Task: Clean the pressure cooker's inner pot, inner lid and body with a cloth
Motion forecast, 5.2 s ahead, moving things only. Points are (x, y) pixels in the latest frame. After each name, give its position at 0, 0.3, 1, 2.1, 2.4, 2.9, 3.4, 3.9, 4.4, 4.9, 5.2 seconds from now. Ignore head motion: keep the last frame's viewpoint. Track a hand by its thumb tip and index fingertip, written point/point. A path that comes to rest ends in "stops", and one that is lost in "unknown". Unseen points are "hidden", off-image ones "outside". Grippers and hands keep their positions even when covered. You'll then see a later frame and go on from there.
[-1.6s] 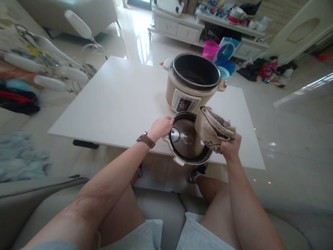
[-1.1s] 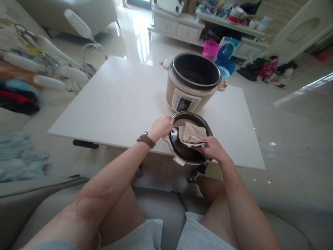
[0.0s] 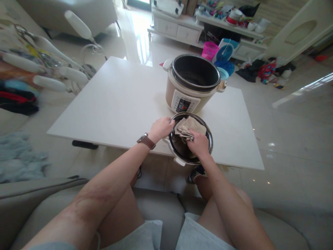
beige patterned cloth: (189, 129) (189, 129) (189, 129) (190, 129) (189, 129) (191, 129) (188, 133) (184, 137) (190, 135) (194, 128) (192, 129)
right hand: (187, 136)/(185, 134) (187, 137)/(185, 133) (187, 138)/(185, 132) (186, 138)/(185, 132) (188, 140)/(184, 132) (192, 138)/(188, 136) (187, 143)/(182, 137) (184, 148)/(182, 147) (186, 147)/(187, 147) (194, 137)/(194, 136) (190, 139)/(189, 140)

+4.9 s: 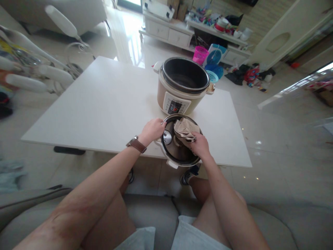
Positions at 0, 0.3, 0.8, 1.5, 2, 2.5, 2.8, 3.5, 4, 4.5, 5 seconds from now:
right hand: (187, 139)/(187, 138) (183, 141)/(182, 142) (180, 141)/(180, 141) stops

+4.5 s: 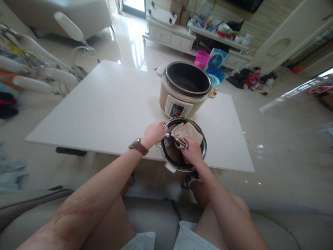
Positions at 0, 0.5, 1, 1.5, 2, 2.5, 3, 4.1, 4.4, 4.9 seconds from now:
beige patterned cloth: (186, 135) (186, 134) (186, 134) (186, 134) (180, 136) (184, 138) (183, 140) (185, 138) (181, 139) (187, 137)
right hand: (180, 145)/(181, 145) (180, 145)/(181, 145) (181, 146)/(181, 145) (182, 145)/(182, 144) (175, 147)/(169, 141) (179, 151)/(175, 148) (181, 153)/(181, 155) (180, 149)/(181, 151) (175, 150)/(175, 151) (179, 146)/(178, 144)

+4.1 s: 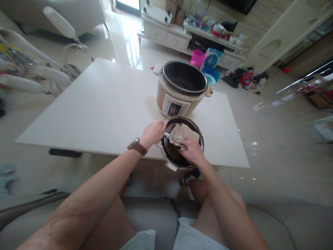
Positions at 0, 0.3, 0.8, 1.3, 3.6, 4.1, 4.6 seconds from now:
round pressure cooker lid: (182, 142) (182, 142) (182, 142) (181, 142) (110, 101) (110, 99) (107, 98)
beige patterned cloth: (183, 136) (179, 137) (185, 136) (203, 131) (219, 143) (221, 161) (221, 161)
left hand: (167, 123)/(166, 129) (167, 123)/(166, 129) (167, 123)/(165, 129) (167, 123)/(165, 130) (93, 117)/(93, 116) (98, 113)/(91, 114) (103, 106)/(79, 102)
right hand: (178, 148)/(180, 150) (173, 148)/(174, 150) (177, 144)/(177, 142) (215, 128)/(212, 123) (232, 142)/(233, 142) (205, 104)/(207, 101) (179, 91)/(180, 95)

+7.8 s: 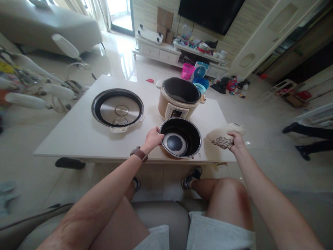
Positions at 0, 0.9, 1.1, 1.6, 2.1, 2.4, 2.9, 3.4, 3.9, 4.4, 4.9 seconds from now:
beige patterned cloth: (225, 137) (176, 140) (176, 142) (178, 143) (180, 137) (182, 141) (182, 142) (177, 136) (179, 140) (174, 136) (177, 141)
copper-colored inner pot with black lining: (180, 138) (182, 140) (183, 140) (191, 141) (195, 136) (193, 135) (195, 135) (192, 134) (186, 134) stops
left hand: (163, 137)/(161, 134) (168, 130)/(166, 129) (168, 132)/(166, 130) (171, 134)/(173, 135) (176, 134)/(176, 138) (174, 132)/(172, 136) (178, 130)/(187, 123) (173, 134)/(183, 124) (166, 130)/(175, 119) (168, 131)/(174, 123) (167, 129)/(174, 119)
right hand: (226, 133)/(226, 131) (179, 149)/(174, 141) (181, 151)/(174, 145) (178, 153)/(172, 150) (179, 148)/(173, 142) (184, 147)/(182, 148) (181, 146)/(179, 144) (172, 143)/(166, 139) (180, 146)/(178, 148) (172, 146)/(166, 145) (179, 147)/(176, 148)

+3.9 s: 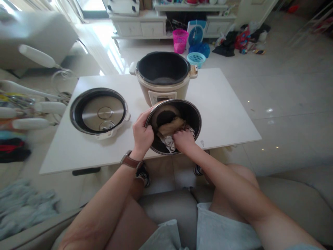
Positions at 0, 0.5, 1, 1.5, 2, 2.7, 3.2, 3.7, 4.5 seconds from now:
beige patterned cloth: (173, 133) (165, 130) (171, 134) (167, 128) (173, 133) (166, 131) (169, 134) (167, 127) (168, 134)
left hand: (150, 127)/(156, 110) (153, 127)/(156, 116) (150, 125)/(155, 111) (156, 130)/(160, 118) (152, 125)/(158, 110) (154, 124)/(155, 115) (151, 124)/(154, 110) (156, 128)/(157, 117) (151, 121)/(155, 111)
right hand: (176, 139)/(175, 140) (166, 141)/(160, 141) (175, 141)/(173, 141) (167, 141)/(161, 141) (177, 138)/(177, 140) (168, 142)/(163, 142) (174, 141)/(172, 142) (167, 138)/(160, 138) (175, 141)/(173, 142)

